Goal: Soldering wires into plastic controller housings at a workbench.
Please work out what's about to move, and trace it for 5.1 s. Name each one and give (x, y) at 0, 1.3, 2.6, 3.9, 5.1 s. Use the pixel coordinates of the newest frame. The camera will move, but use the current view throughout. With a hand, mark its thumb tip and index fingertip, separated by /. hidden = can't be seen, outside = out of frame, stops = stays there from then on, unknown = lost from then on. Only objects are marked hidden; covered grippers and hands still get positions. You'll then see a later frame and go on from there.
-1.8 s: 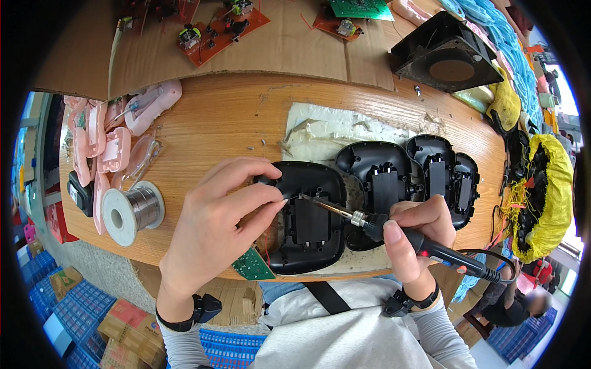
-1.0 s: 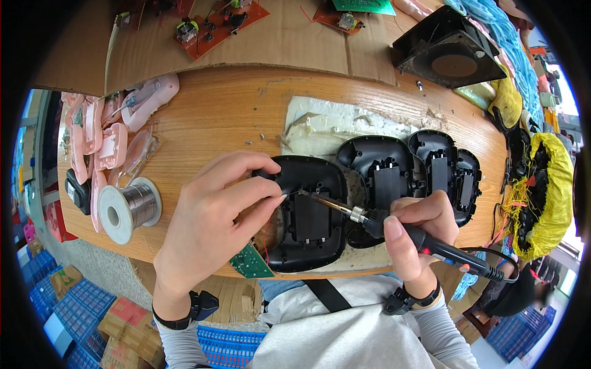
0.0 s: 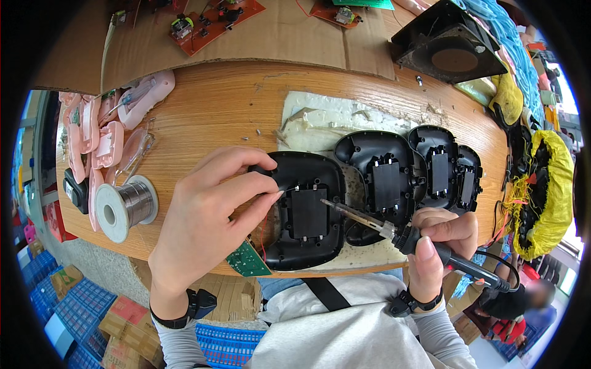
black soldering iron: (423, 247) (436, 249) (414, 279) (404, 286) (429, 283)
green circuit board with wires: (247, 260) (243, 242) (364, 322) stops
right hand: (414, 242)/(431, 230) (433, 246)/(446, 235) (390, 275)/(407, 266) (382, 279)/(399, 275) (413, 282)/(434, 272)

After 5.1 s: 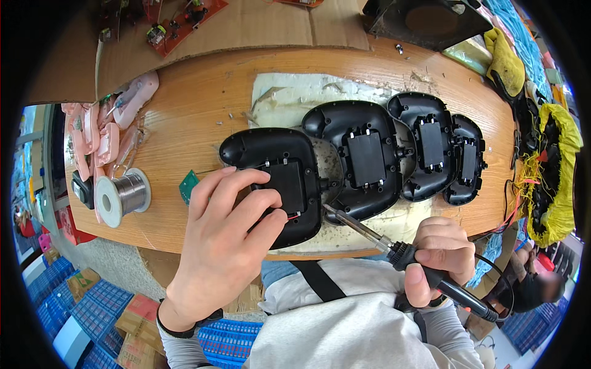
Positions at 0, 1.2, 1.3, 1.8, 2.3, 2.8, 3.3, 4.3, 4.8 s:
black soldering iron: (420, 268) (473, 222) (475, 222) (472, 223) (482, 212) (500, 193) (456, 176) (412, 128) (444, 126)
green circuit board with wires: hidden outside outside outside outside outside (411, 278) (352, 217) (342, 207)
left hand: (264, 228)/(273, 221) outside outside outside outside (199, 34)/(230, 15) (360, 267)/(335, 174) (345, 167)/(357, 133) (340, 151)/(342, 130)
right hand: (401, 266)/(425, 255) (473, 218)/(483, 217) (474, 218)/(484, 217) (472, 223)/(482, 219) (484, 221)/(490, 206) (485, 219)/(485, 192) (410, 209)/(444, 190) (368, 143)/(391, 127) (406, 143)/(426, 128)

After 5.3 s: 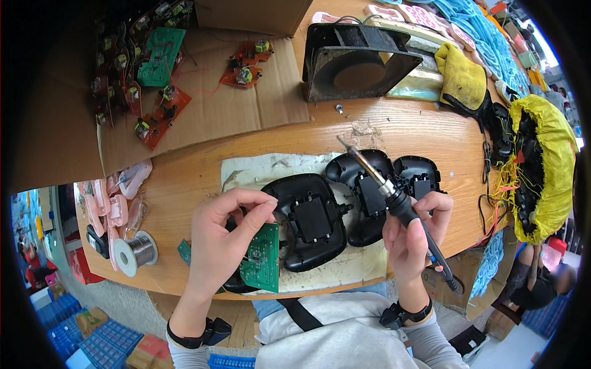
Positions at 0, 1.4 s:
black soldering iron: (406, 214) (378, 239)
right hand: (415, 222)/(422, 201) (364, 236)/(373, 228)

